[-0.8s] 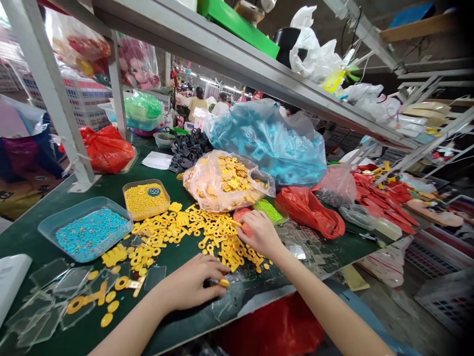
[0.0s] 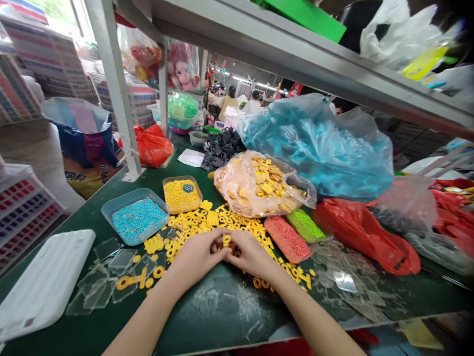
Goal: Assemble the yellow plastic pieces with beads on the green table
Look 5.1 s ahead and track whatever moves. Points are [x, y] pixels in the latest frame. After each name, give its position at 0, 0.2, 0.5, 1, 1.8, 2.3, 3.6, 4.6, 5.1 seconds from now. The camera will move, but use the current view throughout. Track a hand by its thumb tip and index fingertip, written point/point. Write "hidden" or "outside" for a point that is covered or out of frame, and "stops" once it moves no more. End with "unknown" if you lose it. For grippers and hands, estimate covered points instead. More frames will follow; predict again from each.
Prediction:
yellow plastic toy base with ring handle: [230, 245] [224, 255] [225, 254] [217, 261] [219, 253] [225, 258] [219, 260] stops
left hand: [226, 248]/[230, 236] [214, 238]/[214, 234] [217, 239]/[214, 242] [221, 240]/[211, 241] [215, 246]/[212, 251] [223, 249]/[217, 255] [146, 211]/[148, 206] [156, 204]/[151, 203] [157, 197]/[153, 200]
right hand: [224, 253]/[222, 247] [219, 266]/[220, 248] [224, 268]/[223, 249] [214, 280]/[216, 256] [220, 266]/[222, 248] [225, 274]/[228, 248] [220, 271]/[225, 258] [223, 260]/[227, 252] [225, 255]/[224, 251]

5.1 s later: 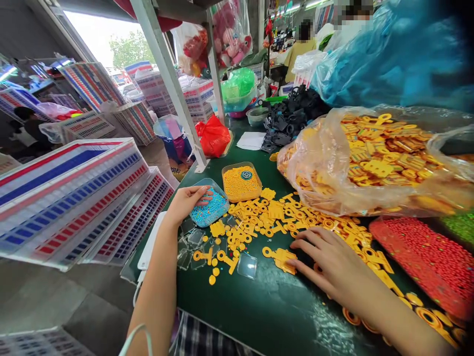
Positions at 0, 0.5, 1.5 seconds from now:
left hand: [212, 186]/[213, 187] [209, 183]/[213, 183] [218, 189]/[219, 214]

